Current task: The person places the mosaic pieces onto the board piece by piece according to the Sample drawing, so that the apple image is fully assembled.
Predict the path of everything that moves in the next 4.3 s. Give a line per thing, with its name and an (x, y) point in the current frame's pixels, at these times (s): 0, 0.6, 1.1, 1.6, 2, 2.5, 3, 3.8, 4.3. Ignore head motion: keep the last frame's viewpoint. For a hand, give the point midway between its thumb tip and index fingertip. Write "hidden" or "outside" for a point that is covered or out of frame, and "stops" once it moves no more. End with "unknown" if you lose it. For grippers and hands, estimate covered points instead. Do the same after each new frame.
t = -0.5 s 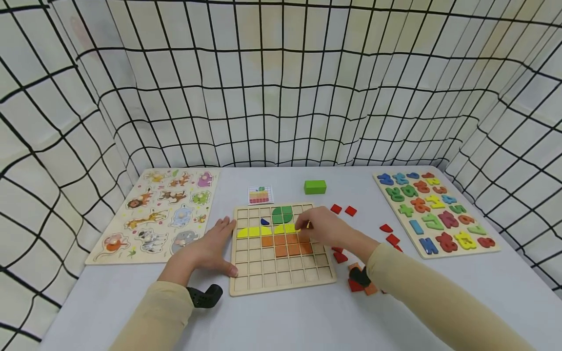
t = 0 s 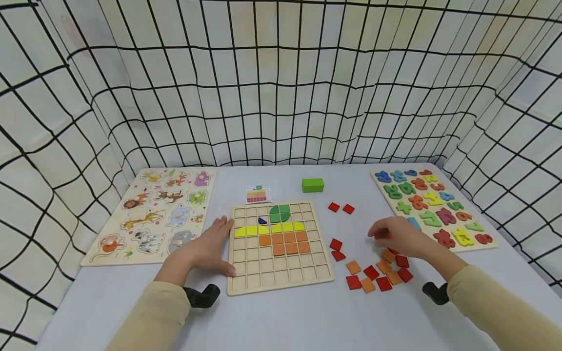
orange square tile: (388, 255) (384, 254) (363, 241) (312, 235) (269, 246) (265, 251) stops
right hand: (357, 241) (367, 254) (350, 242) (302, 234) (259, 244) (254, 249) (255, 253) (302, 237) (340, 257)

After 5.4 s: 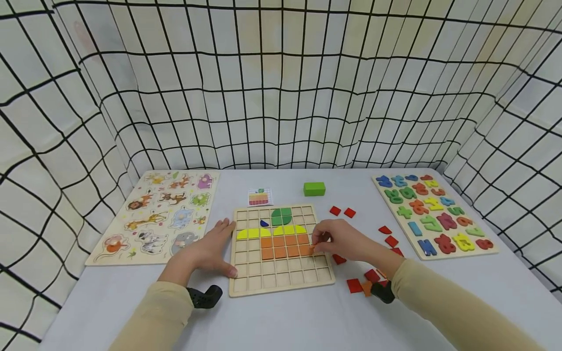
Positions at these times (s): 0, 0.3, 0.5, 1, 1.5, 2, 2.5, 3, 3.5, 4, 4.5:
orange square tile: (312, 251) (277, 242) (260, 240) (254, 242) stops
orange square tile: (382, 270) (382, 270) (382, 270) (382, 270) (382, 270) (382, 270) (382, 270) (383, 269) (376, 263) (362, 253) (310, 240)
right hand: (303, 248) (268, 241) (252, 238) (244, 239) (244, 243) (257, 239) (325, 239) (365, 266) (361, 261) (351, 251) (302, 239)

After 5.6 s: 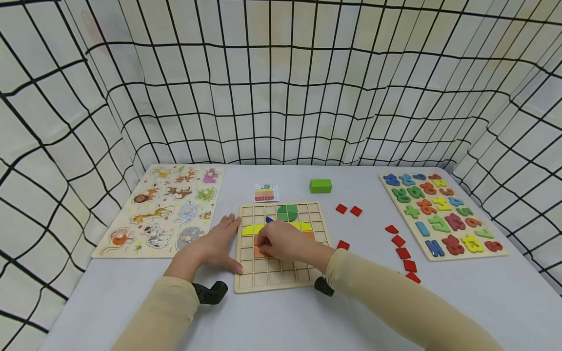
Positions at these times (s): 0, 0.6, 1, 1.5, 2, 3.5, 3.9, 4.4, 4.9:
orange square tile: (399, 279) (399, 279) (399, 279) (399, 279) (397, 278) (286, 236) (252, 239) (247, 240) (245, 241)
right hand: (248, 250) (251, 255) (264, 250) (330, 246) (370, 265) (275, 236) (242, 234) (235, 237) (235, 239)

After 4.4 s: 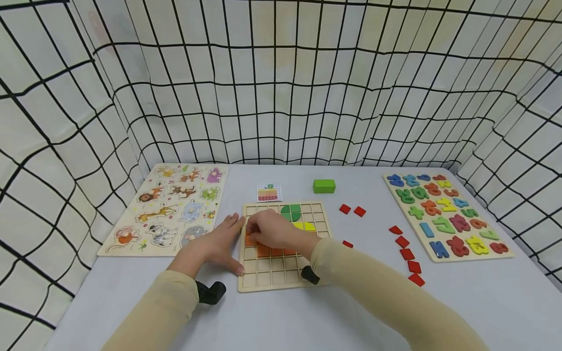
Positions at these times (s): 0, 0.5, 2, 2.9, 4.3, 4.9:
orange square tile: hidden hidden (379, 290) (358, 268) (250, 252) (250, 252)
right hand: (239, 236) (239, 238) (354, 278) (344, 269) (240, 248) (240, 251)

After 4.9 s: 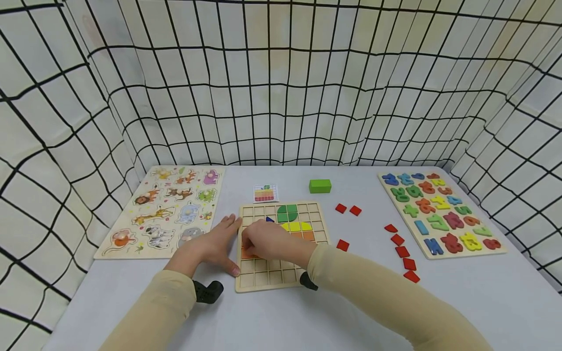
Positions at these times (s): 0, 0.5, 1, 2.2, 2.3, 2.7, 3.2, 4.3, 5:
red square tile: (356, 210) (356, 210) (356, 210) (355, 210) (355, 211) (356, 215) (300, 229) (247, 265) (247, 265)
right hand: (237, 251) (240, 255) (273, 227) (342, 212) (342, 213) (342, 216) (290, 229) (235, 263) (249, 249)

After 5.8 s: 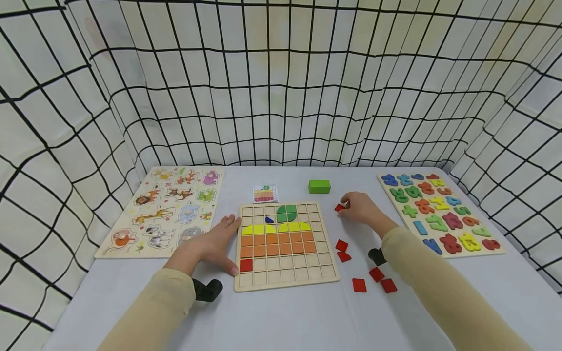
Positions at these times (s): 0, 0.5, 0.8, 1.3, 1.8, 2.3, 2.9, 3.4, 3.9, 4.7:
red square tile: (339, 208) (337, 211) (327, 211) (281, 242) (260, 264) stops
red square tile: (342, 246) (342, 246) (342, 246) (342, 246) (342, 246) (342, 246) (342, 246) (342, 246) (340, 245) (328, 238)
right hand: (328, 207) (327, 211) (317, 212) (271, 239) (248, 260) (248, 261) (262, 251) (316, 233) (328, 244) (316, 238)

